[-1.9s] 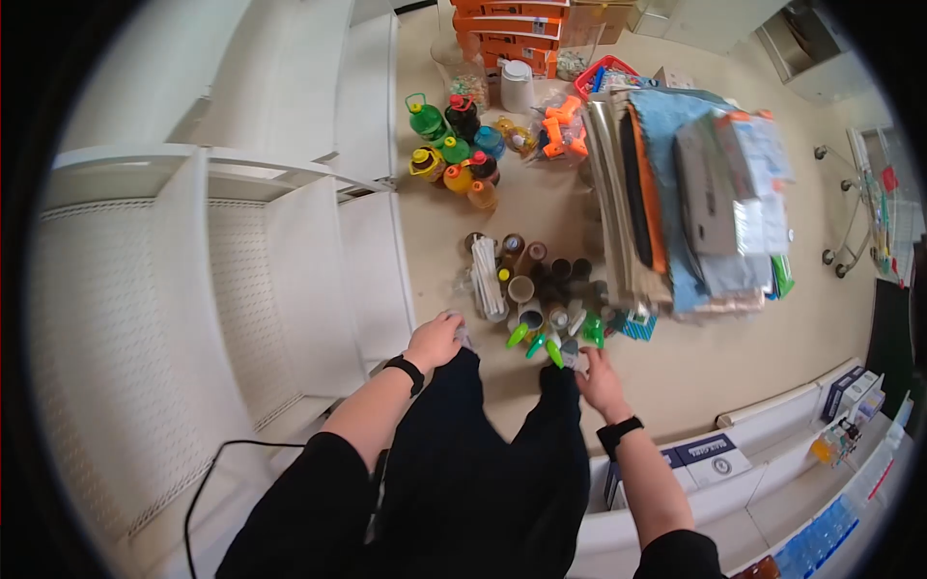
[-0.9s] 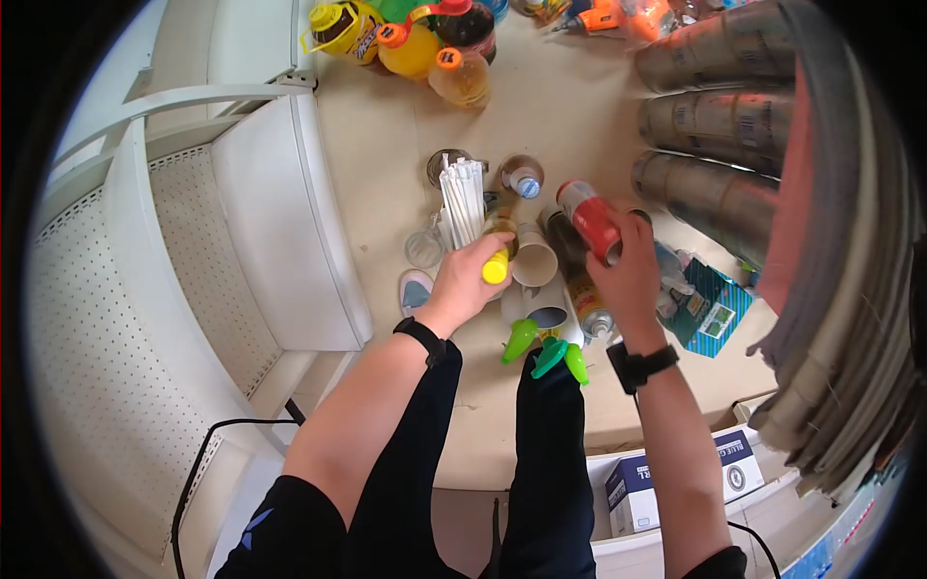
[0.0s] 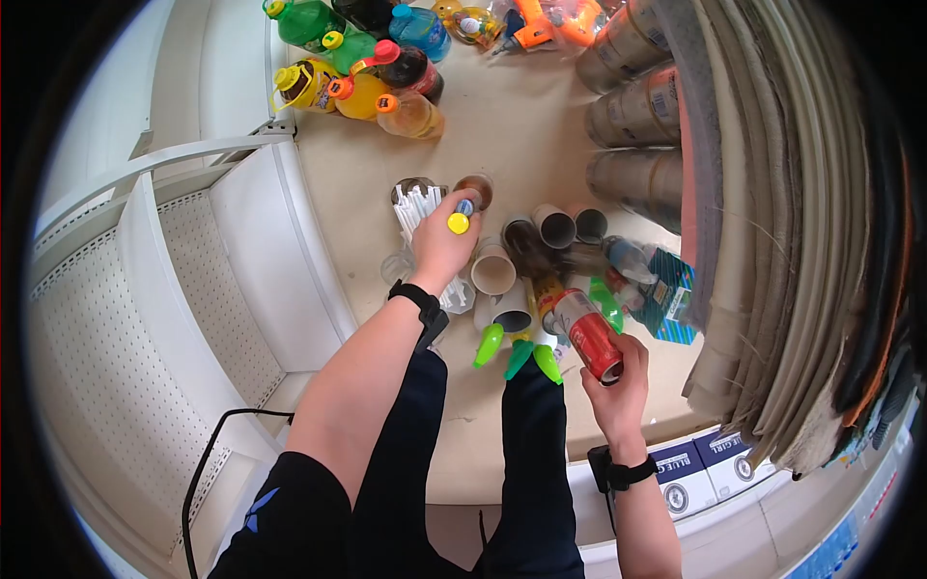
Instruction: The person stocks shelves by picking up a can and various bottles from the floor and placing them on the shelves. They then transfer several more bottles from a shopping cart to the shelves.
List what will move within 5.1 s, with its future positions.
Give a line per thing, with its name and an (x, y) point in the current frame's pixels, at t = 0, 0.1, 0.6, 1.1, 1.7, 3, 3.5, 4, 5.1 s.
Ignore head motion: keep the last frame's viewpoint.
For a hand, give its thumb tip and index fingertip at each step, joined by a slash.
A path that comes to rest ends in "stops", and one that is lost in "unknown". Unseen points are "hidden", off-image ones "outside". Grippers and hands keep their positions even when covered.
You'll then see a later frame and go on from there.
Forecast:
red and silver can: (589, 336) (593, 344) (661, 462) outside outside hidden hidden (910, 384) (893, 390)
yellow glass bottle with yellow cap: (459, 229) (463, 233) (399, 319) hidden hidden hidden hidden hidden hidden
amber beer bottle with silver neck: (471, 195) (473, 198) (419, 212) hidden (814, 578) hidden hidden hidden (915, 328)
left hand: (481, 215)/(472, 194) (483, 219)/(474, 200) (410, 326)/(392, 279) unknown
right hand: (589, 370)/(615, 334) (592, 381)/(620, 344) (653, 497)/(695, 469) outside outside unknown

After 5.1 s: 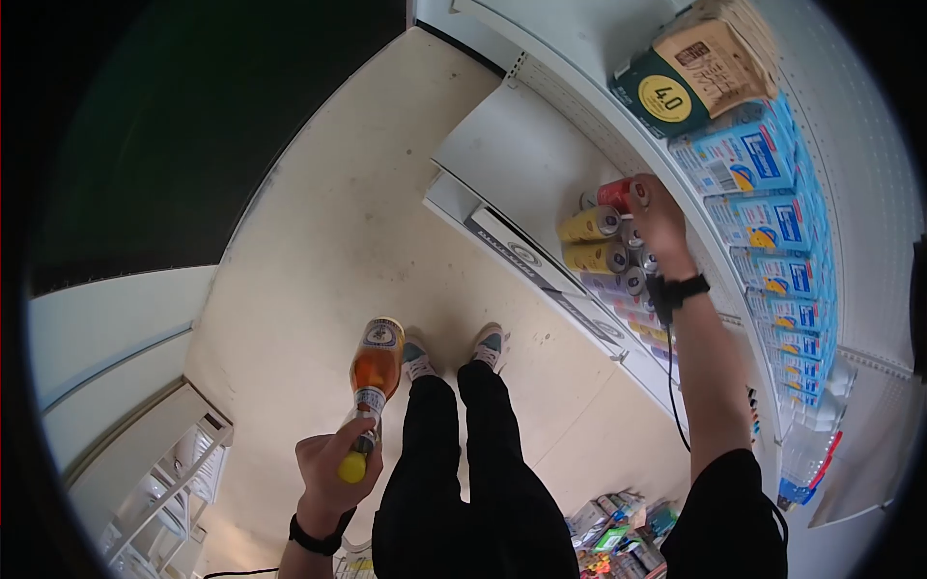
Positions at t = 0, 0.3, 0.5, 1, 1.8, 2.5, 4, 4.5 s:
yellow glass bottle with yellow cap: (355, 460) (362, 469) (368, 474) (369, 479) (373, 466) (381, 468) (596, 525) (711, 553)
amber beer bottle with silver neck: (375, 371) (389, 379) (397, 392) (395, 395) (407, 377) (418, 381) (628, 483) (692, 556)
left hand: (376, 447)/(368, 424) (383, 453)/(376, 431) (388, 459)/(383, 438) (389, 463)/(386, 442) (395, 451)/(393, 428) (403, 454)/(401, 432) (588, 540)/(609, 527) (704, 558)/(709, 557)
right hand: (623, 202)/(638, 173) (603, 238)/(611, 202) (600, 243)/(604, 215) (586, 254)/(598, 221) (613, 215)/(624, 182) (629, 235)/(641, 202) (596, 504)/(610, 489) (675, 554)/(686, 551)

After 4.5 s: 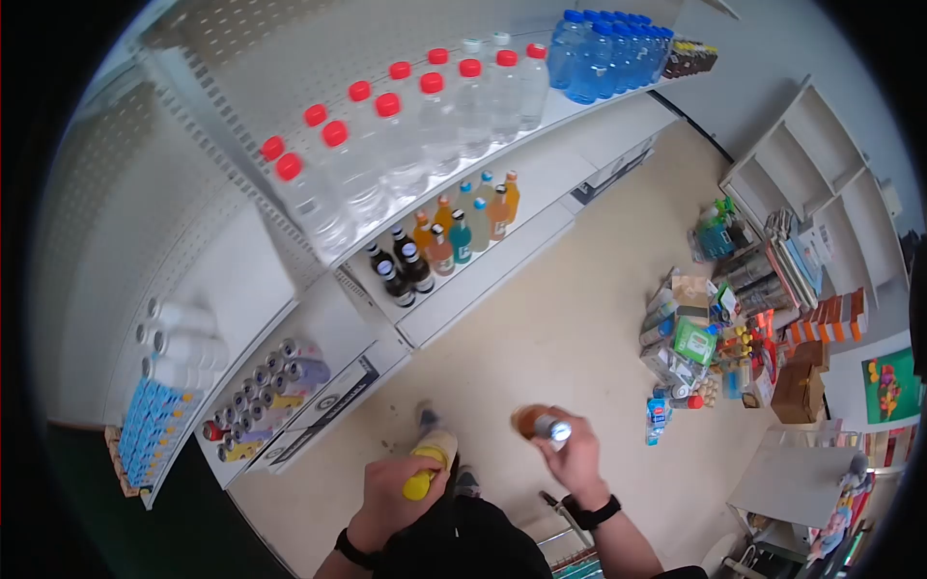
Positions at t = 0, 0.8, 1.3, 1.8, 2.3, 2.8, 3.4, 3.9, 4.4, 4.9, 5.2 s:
yellow glass bottle with yellow cap: (430, 463) (570, 245) (598, 248) (590, 229) (571, 182) (541, 177) (538, 178) (525, 188) stops
amber beer bottle with silver neck: (539, 424) (557, 157) (524, 168) (527, 158) stops
left hand: (444, 473)/(436, 471) (594, 244)/(586, 240) (619, 240)/(613, 239) (606, 219)/(601, 216) (593, 168)/(581, 157) (546, 196)/(544, 182) (510, 182)/(511, 168) (504, 167)/(501, 163) (512, 161)/(499, 159) (525, 175)/(515, 167) (522, 177)/(514, 167)
right hand: (535, 440)/(552, 413) (556, 169)/(557, 154) (523, 160)/(520, 154) (562, 164)/(553, 149) (566, 203)/(559, 183) (540, 193)/(541, 176) (539, 194)/(537, 179) (530, 205)/(527, 188) (523, 214)/(522, 191) (529, 214)/(523, 202) (526, 215)/(521, 202)

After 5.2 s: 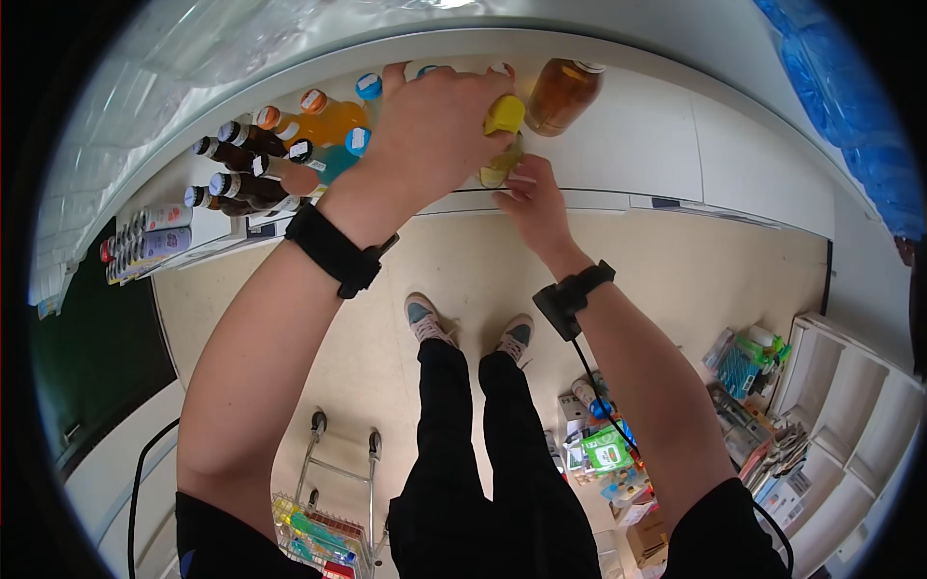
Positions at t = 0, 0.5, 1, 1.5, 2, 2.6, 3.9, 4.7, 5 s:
amber beer bottle with silver neck: (562, 96) (562, 96) (563, 109) (569, 117) (565, 117) stops
left hand: (500, 132)/(501, 100) (498, 127)/(495, 88) (504, 131)/(500, 95) (505, 129)/(500, 99) (503, 128)/(501, 98) (436, 148)/(438, 88) (423, 148)/(440, 121) (375, 472)/(370, 455) (364, 512)/(361, 498)
right hand: (498, 191)/(515, 161) (557, 129)/(603, 102) (557, 126)/(585, 83) (560, 134)/(600, 93) (562, 131)/(591, 88) (570, 168)/(606, 124) (495, 163)/(524, 126) (619, 445)/(634, 433) (613, 519)/(633, 514)

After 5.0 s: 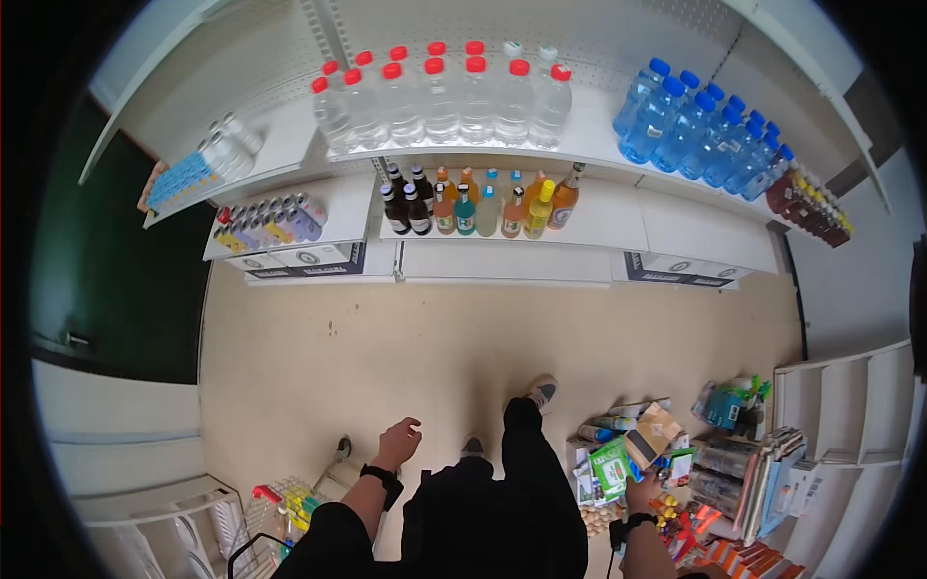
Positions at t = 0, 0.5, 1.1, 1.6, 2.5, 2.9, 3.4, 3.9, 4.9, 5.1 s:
left hand: (418, 433)/(418, 424) (386, 505)/(382, 498) (390, 578)/(377, 566) (363, 555)/(363, 548) (400, 490)/(405, 482) (434, 448)/(441, 441) (526, 386)/(528, 383) (634, 310)/(637, 306) (809, 324)/(807, 327) (812, 325)/(810, 329)
right hand: (627, 479)/(644, 472) (619, 516)/(636, 513) (608, 545)/(612, 539) (600, 529)/(605, 524) (580, 562)/(587, 560) (593, 532)/(596, 533) (596, 553)/(596, 547) (613, 537)/(610, 537) (730, 436)/(727, 442) (745, 409)/(739, 416)

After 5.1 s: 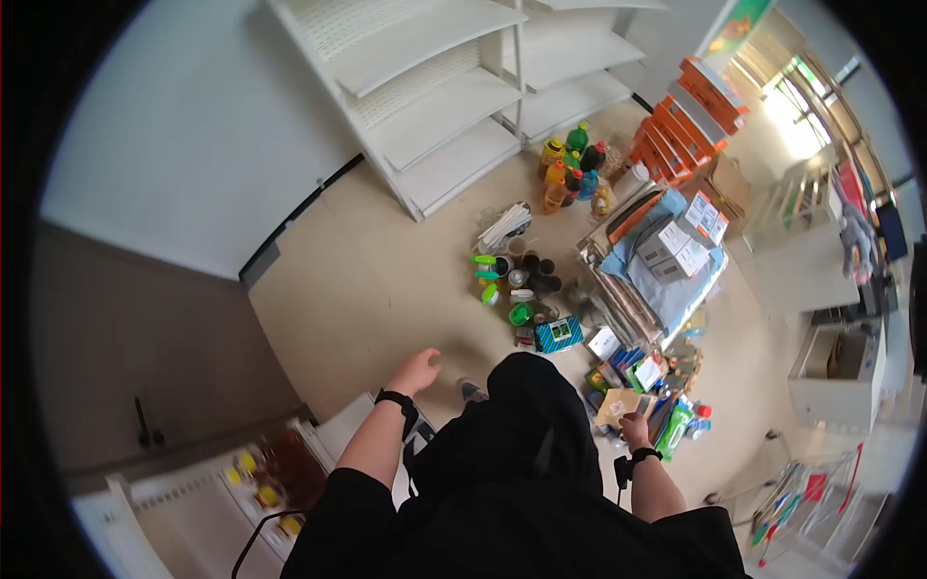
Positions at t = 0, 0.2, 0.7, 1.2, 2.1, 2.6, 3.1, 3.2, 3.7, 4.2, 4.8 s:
large orange soda bottle: (555, 175) (555, 175) (555, 175) (555, 175) (555, 175) (557, 175) (572, 182) (575, 191) (582, 202) (564, 207) (542, 311)
large cola bottle with red cap: (572, 185) (572, 185) (572, 185) (572, 185) (572, 185) (574, 185) (583, 196) (583, 205) (567, 206) (548, 206) (522, 340)
large tea bottle with yellow label and handle: (552, 153) (552, 153) (552, 153) (552, 153) (552, 153) (552, 153) (552, 153) (552, 153) (553, 153) (538, 149) (500, 163)
left hand: (438, 365)/(438, 353) (423, 311)/(423, 301) (432, 203)/(438, 200) (454, 157)/(462, 156) (554, 137)/(562, 137) (532, 139)/(535, 141) (528, 145)/(532, 147) (534, 142)/(538, 143) (544, 152)/(550, 152) (544, 138)/(534, 138) (519, 127)/(504, 126)
right hand: (619, 420)/(624, 415) (592, 407)/(595, 406) (563, 329)/(567, 329) (510, 329)/(515, 334) (569, 167)/(573, 165) (567, 169)/(567, 173) (578, 181)/(581, 187) (575, 186)/(578, 194) (578, 193)/(575, 197) (565, 198)/(560, 202) (534, 300)/(525, 310)

